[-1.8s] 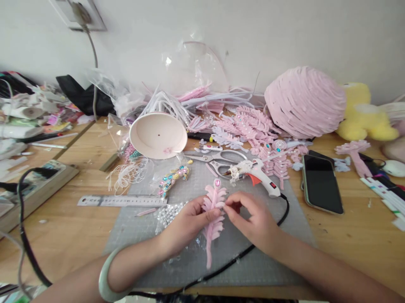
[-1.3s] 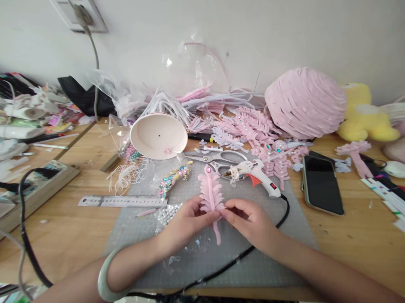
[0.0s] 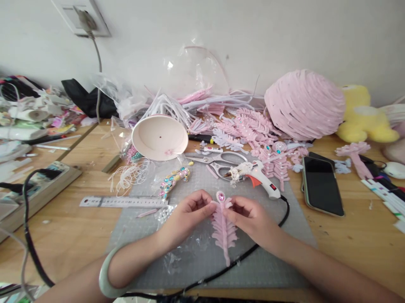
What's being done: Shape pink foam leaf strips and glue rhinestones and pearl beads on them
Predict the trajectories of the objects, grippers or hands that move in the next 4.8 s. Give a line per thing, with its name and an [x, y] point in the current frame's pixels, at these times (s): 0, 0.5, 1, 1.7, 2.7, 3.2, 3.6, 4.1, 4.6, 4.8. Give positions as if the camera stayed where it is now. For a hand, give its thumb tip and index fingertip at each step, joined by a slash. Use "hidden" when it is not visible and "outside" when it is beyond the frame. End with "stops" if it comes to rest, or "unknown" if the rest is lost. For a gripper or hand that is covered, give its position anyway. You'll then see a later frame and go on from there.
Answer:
pink foam leaf strip with pink gem: [223, 226] [222, 224] [214, 199] [213, 203] stops
small bag of colorful rhinestones: [174, 179] [174, 179] [174, 179] [174, 179] [165, 179] [170, 179] [167, 171] [176, 170] [179, 167] [181, 168]
left hand: [219, 204]/[213, 210] [214, 198]/[212, 204] [200, 183]/[197, 189] [188, 189]/[179, 198] [162, 160]/[162, 163] [168, 156]/[168, 160] [163, 153]/[166, 156] [170, 157]/[173, 157] stops
right hand: [222, 211]/[225, 217] [217, 209]/[218, 214] [220, 208]/[223, 216] [223, 229]/[217, 225] [176, 170]/[173, 172] [172, 178]/[173, 178] unknown

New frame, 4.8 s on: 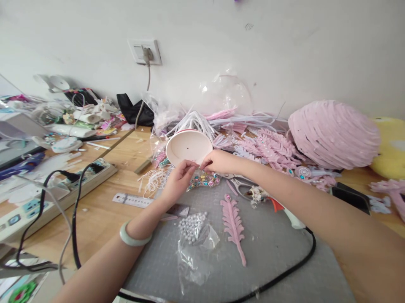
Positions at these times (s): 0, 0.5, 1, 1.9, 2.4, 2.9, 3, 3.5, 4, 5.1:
pink foam leaf strip with pink gem: [233, 223] [234, 222] [235, 221] [243, 240] stops
white hot glue gun: [278, 203] [278, 203] [278, 203] [286, 196] [272, 208] [272, 213] [271, 214] [271, 214] [272, 215] [271, 185]
left hand: [195, 166]/[198, 168] [225, 232]/[233, 230] [235, 237]/[240, 231] [242, 265]/[243, 245] [239, 266]/[241, 244] [238, 265]/[239, 246] [237, 265]/[239, 246] [237, 263]/[238, 246] [238, 263]/[239, 245] [242, 266]/[236, 248]
right hand: [207, 168]/[200, 170] [254, 250]/[250, 253] [289, 234]/[287, 240] [286, 200]/[285, 211] [273, 222]/[272, 213] [277, 225]/[271, 215] [277, 226]/[271, 216] [279, 227]/[272, 219] [282, 227]/[274, 221] [268, 222]/[261, 219]

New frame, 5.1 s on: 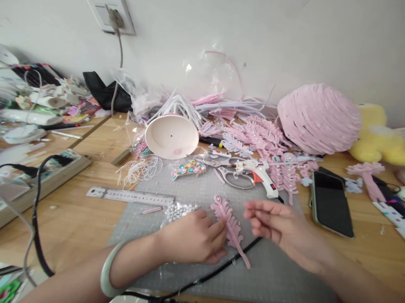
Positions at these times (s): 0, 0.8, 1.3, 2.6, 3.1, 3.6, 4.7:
small blue rhinestone: hidden [226, 224] hidden [228, 217] [224, 204] [222, 205] hidden
left hand: [227, 253]/[221, 236] [221, 226]/[224, 221] [224, 232]/[224, 226] [224, 242]/[224, 229] [222, 244]/[224, 223] stops
right hand: [253, 210]/[247, 206] [228, 224]/[225, 223] [226, 227]/[225, 232] [229, 222]/[224, 220] [225, 207]/[223, 208] [223, 208]/[221, 208] [226, 215]/[222, 211]

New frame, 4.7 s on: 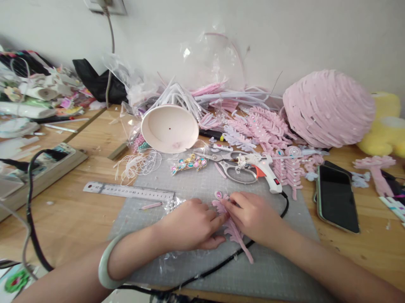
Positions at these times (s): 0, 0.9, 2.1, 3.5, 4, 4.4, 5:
white hot glue gun: [261, 166] [263, 166] [266, 204] [268, 208] [269, 208] [269, 199] [265, 202]
left hand: [223, 239]/[224, 219] [223, 241]/[226, 220] [221, 249]/[227, 225] stops
right hand: [228, 210]/[223, 206] [265, 171]/[273, 169] [269, 214]/[271, 212] [272, 218]/[273, 217] [276, 218]/[275, 218] [267, 211]/[269, 206] [272, 214]/[270, 213]

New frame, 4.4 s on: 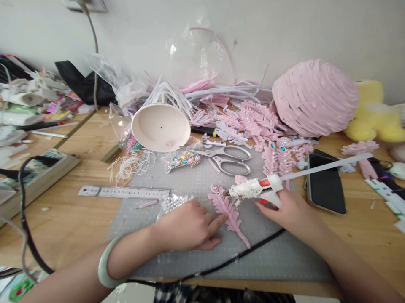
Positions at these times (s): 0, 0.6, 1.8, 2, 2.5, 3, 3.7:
white hot glue gun: [261, 189] [258, 192] [256, 167] stops
clear bag of white pearl beads: [174, 204] [174, 204] [177, 205] [176, 206] [167, 208] [164, 207] [175, 244]
left hand: [219, 239]/[224, 218] [218, 240]/[224, 218] [193, 191]/[186, 199] [193, 190]/[184, 198] [192, 191]/[184, 199] [191, 190]/[182, 199] [215, 212]/[220, 207]
right hand: [260, 201]/[262, 196] [265, 203]/[264, 202] [192, 285]/[184, 274] [188, 247]/[172, 225] [187, 206]/[178, 199] [180, 212]/[177, 210] [221, 213]/[225, 206]

